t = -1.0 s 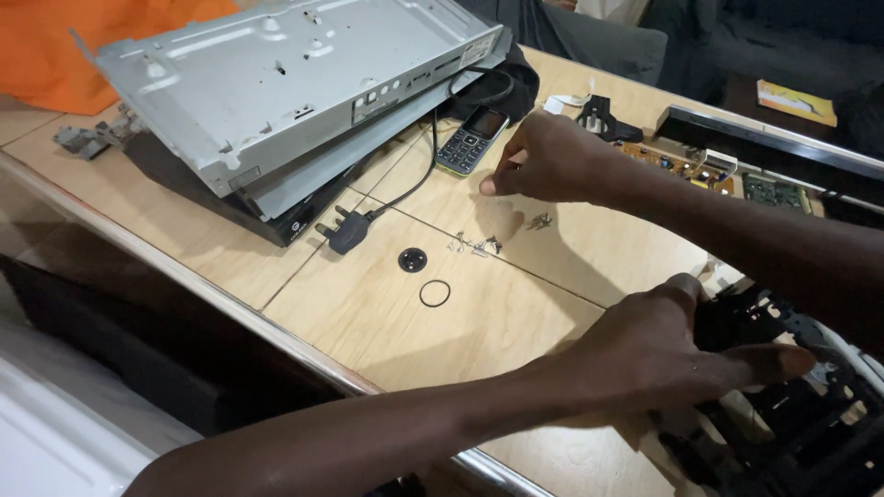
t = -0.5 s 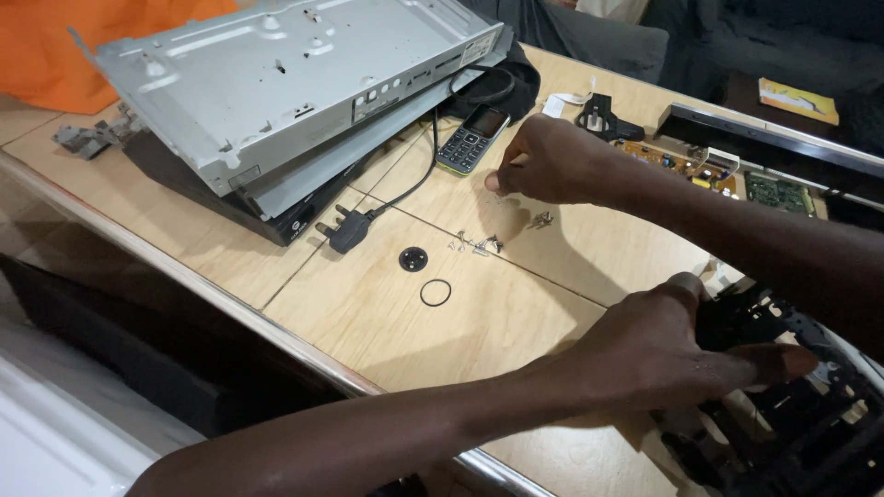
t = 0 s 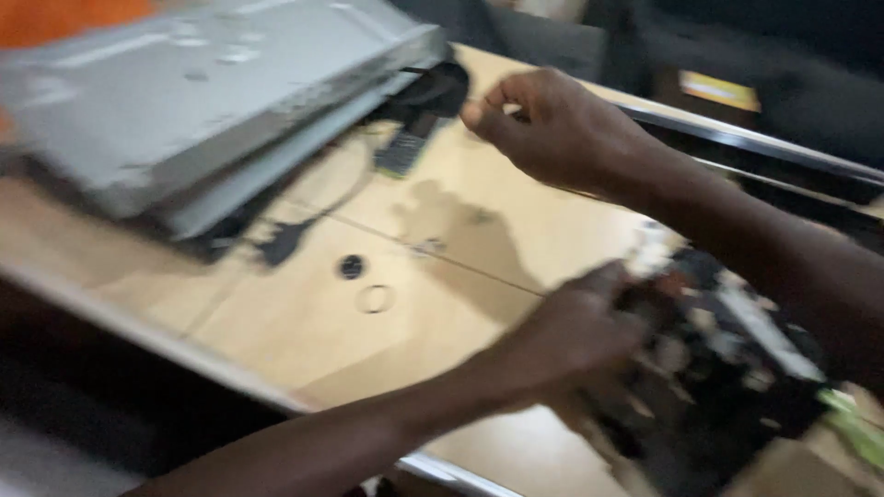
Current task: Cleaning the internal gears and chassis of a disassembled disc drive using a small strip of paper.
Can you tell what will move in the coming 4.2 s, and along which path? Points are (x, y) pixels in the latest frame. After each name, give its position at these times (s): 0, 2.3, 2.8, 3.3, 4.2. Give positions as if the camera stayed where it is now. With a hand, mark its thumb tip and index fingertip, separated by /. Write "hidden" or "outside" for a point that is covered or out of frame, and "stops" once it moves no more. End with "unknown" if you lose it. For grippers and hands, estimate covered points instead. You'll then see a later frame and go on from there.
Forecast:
black plastic disc drive chassis: (704, 373) (652, 365) (650, 365) (654, 371) (679, 380)
small triangular paper strip: hidden hidden hidden (767, 387) (788, 424)
left hand: (654, 315)/(652, 302) (684, 295)/(623, 320) (683, 296)/(633, 325) (684, 299)/(621, 317) (683, 312)/(651, 348)

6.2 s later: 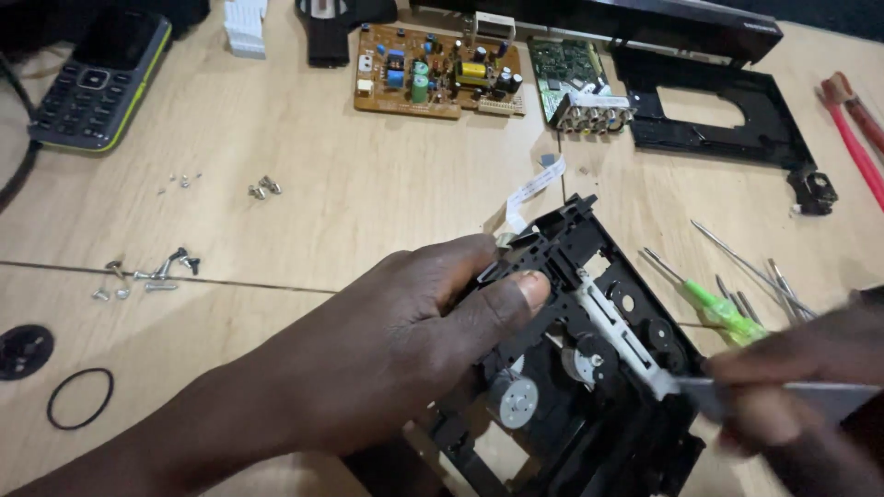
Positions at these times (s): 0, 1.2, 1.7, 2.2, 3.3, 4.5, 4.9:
small triangular paper strip: (773, 400) (674, 404) hidden hidden (669, 409) (686, 411) (683, 407)
left hand: (535, 274)/(539, 320) (538, 275)/(529, 329) (537, 278)/(517, 333) (543, 280)/(533, 342) (544, 285)/(527, 341) (551, 289)/(549, 339) (549, 286)/(539, 340)
right hand: (763, 390)/(717, 364) (646, 394)/(641, 369) unknown

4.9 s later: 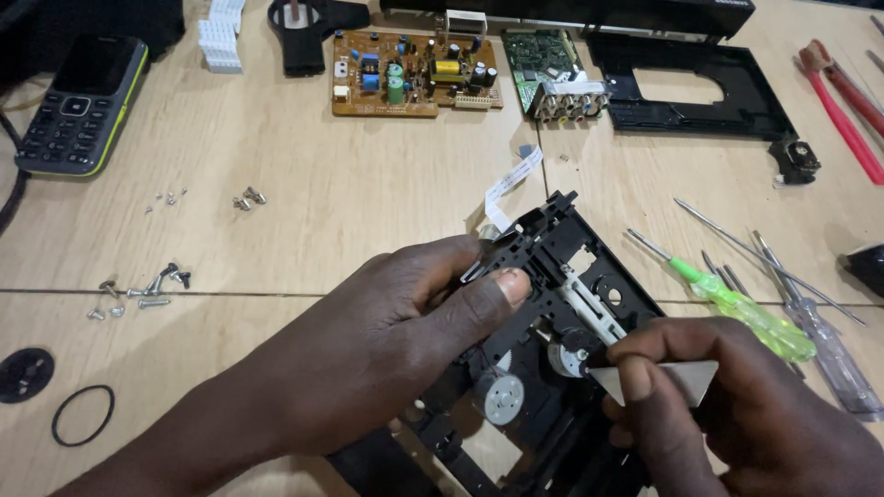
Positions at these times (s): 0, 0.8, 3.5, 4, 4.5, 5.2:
black plastic disc drive chassis: (525, 384) (525, 384) (526, 388) (547, 398) (536, 407) (532, 373)
small triangular paper strip: (663, 381) (634, 365) hidden (774, 384) (702, 376) hidden
left hand: (518, 271)/(516, 325) (517, 273)/(530, 323) (521, 268)/(524, 329) (513, 263)/(477, 333) (539, 286)/(531, 343) (516, 254)/(506, 293)
right hand: (636, 357)/(618, 359) (676, 368)/(647, 352) unknown

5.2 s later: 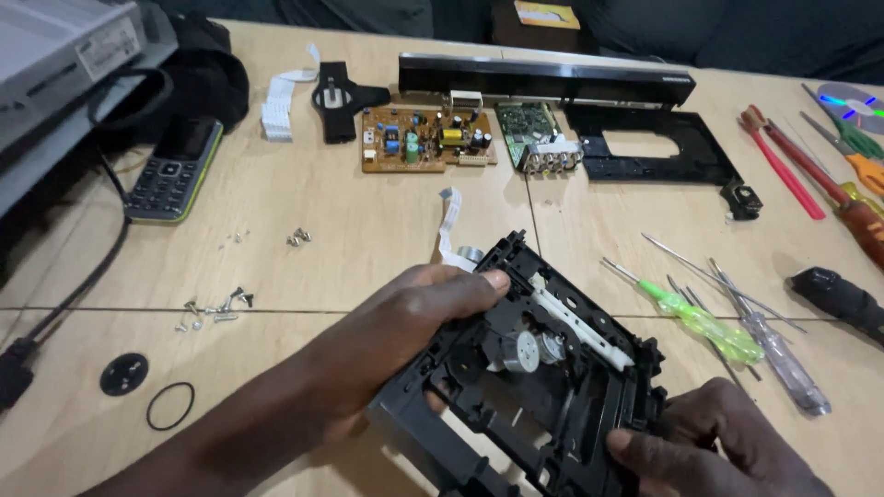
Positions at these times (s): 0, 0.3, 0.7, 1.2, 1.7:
black plastic disc drive chassis: (525, 380) (521, 377) (525, 367) (519, 391) (569, 409)
left hand: (503, 273)/(499, 307) (506, 282)/(484, 315) (488, 250)/(517, 309) (463, 281)/(507, 291) (459, 270)/(512, 321)
right hand: (624, 461)/(666, 445) (613, 456)/(696, 468) (607, 457)/(607, 439) (599, 460)/(596, 439) (701, 448)/(620, 411)

